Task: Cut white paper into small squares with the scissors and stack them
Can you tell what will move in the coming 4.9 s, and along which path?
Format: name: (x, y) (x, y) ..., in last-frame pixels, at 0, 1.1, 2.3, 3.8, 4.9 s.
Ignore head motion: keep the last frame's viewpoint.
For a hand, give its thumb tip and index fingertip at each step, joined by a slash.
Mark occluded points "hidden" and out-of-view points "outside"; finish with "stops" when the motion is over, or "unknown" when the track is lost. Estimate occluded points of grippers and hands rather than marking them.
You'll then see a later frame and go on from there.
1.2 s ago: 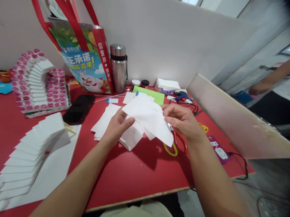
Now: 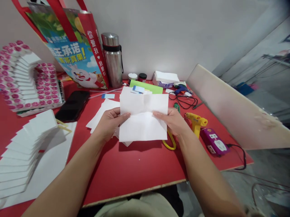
white paper sheet: (143, 117) (145, 122) (143, 119) (146, 120) (143, 123)
left hand: (131, 114)/(131, 112) (134, 119)/(129, 116) (127, 112)/(130, 104) (126, 119)/(132, 121) (147, 132)/(145, 130)
right hand: (153, 114)/(153, 114) (157, 116)/(156, 115) (151, 119)/(151, 113) (169, 108)/(163, 114) (145, 118)/(146, 109)

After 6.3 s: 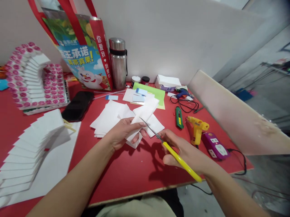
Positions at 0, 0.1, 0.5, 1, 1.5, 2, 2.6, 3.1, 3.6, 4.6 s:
scissors with yellow and red handles: (165, 144) (164, 143) (162, 142) (163, 140) (162, 139) (162, 140) (160, 139) (171, 127) (167, 125) (174, 140)
white paper sheet: (142, 119) (143, 119) (143, 121) (143, 121) (142, 121) (142, 122) (134, 128) (130, 118) hidden hidden
white paper sheet: (155, 125) (155, 125) (155, 125) (155, 125) (155, 125) (155, 125) (155, 125) (155, 125) (155, 125) (149, 121)
left hand: (146, 123)/(145, 126) (147, 124)/(145, 128) (148, 125)/(145, 130) (148, 126)/(146, 131) (147, 125)/(146, 130) (148, 126)/(146, 131) (145, 126)/(144, 130) (126, 103)/(128, 99) (146, 137)/(148, 128) (142, 126)/(141, 114)
right hand: (159, 158)/(159, 141) (157, 156)/(157, 140) (156, 152)/(156, 140) (160, 148)/(156, 139) (158, 151)/(157, 140) (155, 150)/(157, 140) (153, 147)/(155, 139) (167, 127)/(173, 126) (162, 127)/(167, 126) (158, 117)/(159, 119)

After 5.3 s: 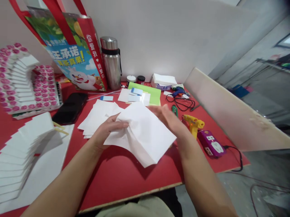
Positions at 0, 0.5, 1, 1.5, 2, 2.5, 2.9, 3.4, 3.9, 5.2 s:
scissors with yellow and red handles: (163, 134) (163, 134) (163, 134) (163, 134) (163, 134) (163, 134) (163, 134) (163, 134) (163, 134) (172, 128)
white paper sheet: (141, 133) (140, 119) (141, 119) (142, 127) (141, 126) (136, 119) (138, 120) (146, 123) (144, 126) (131, 118)
left hand: (131, 123)/(132, 118) (125, 113)/(131, 115) (127, 118)/(129, 110) (121, 120)/(123, 120) (130, 122)/(124, 121) (129, 115)/(127, 113) (129, 117)/(129, 118) (130, 125)/(134, 123) (136, 130)/(134, 129) (134, 130)/(138, 125)
right hand: (160, 104)/(150, 111) (152, 112)/(151, 108) (155, 115)/(153, 110) (158, 113)/(157, 114) (154, 115)/(154, 114) (151, 112)/(152, 110) (151, 119)/(150, 112) (161, 115)/(160, 116) (153, 117)/(156, 114) (167, 141)/(166, 128)

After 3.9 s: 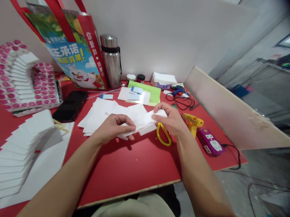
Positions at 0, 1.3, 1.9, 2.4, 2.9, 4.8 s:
scissors with yellow and red handles: (163, 131) (171, 126) (161, 140) (158, 140) (156, 140) (165, 142)
white paper sheet: (143, 122) (133, 115) (137, 119) (138, 123) (138, 123) (125, 114)
left hand: (136, 127)/(134, 126) (134, 128)/(137, 123) (141, 124)/(144, 128) (143, 127)/(145, 133) (142, 127)/(146, 131) (129, 114)/(123, 101)
right hand: (153, 115)/(156, 112) (166, 139)/(165, 126) (160, 154)/(154, 140) (157, 153)/(151, 140) (153, 152)/(151, 140) unknown

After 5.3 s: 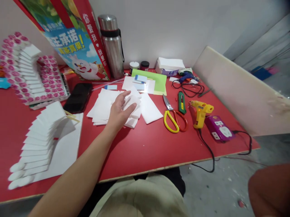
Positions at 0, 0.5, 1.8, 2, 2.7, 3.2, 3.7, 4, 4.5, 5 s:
white paper sheet: (132, 104) (132, 96) hidden hidden hidden hidden hidden hidden hidden hidden
white paper sheet: (150, 109) (150, 109) (151, 92) (139, 98) (143, 107) (146, 105) (148, 114) (143, 110) (140, 107) (147, 109)
left hand: (135, 104)/(130, 92) (140, 115)/(143, 111) (134, 98)/(138, 95) (136, 100)/(137, 98) (136, 105)/(136, 103) (133, 105)/(134, 99) unknown

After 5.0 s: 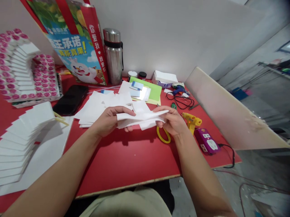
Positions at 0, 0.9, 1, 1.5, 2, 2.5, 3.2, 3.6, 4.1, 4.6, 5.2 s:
scissors with yellow and red handles: (163, 131) (163, 131) (163, 131) (163, 123) (174, 121) (167, 141) (159, 143) (158, 141) (158, 141) (158, 141) (164, 121)
white paper sheet: (141, 118) (136, 130) (135, 130) (133, 121) (130, 120) (132, 113) (137, 125) (137, 125) (136, 125) (129, 133) (123, 113)
left hand: (131, 117)/(133, 115) (142, 134)/(138, 141) (142, 134)/(138, 140) (138, 127)/(137, 130) (136, 122)/(138, 125) (135, 119)/(138, 121) (142, 129)/(143, 133) (142, 129)/(143, 133) (141, 128)/(143, 132) (141, 128)/(142, 131) (120, 104)/(111, 85)
right hand: (158, 114)/(155, 112) (150, 118)/(146, 114) (145, 121)/(145, 111) (163, 123)/(165, 121) (167, 130)/(167, 120) (166, 152)/(159, 139) (157, 155)/(152, 141) (153, 153)/(151, 142) (151, 153)/(152, 142) (151, 149)/(154, 140) (164, 121)/(169, 122)

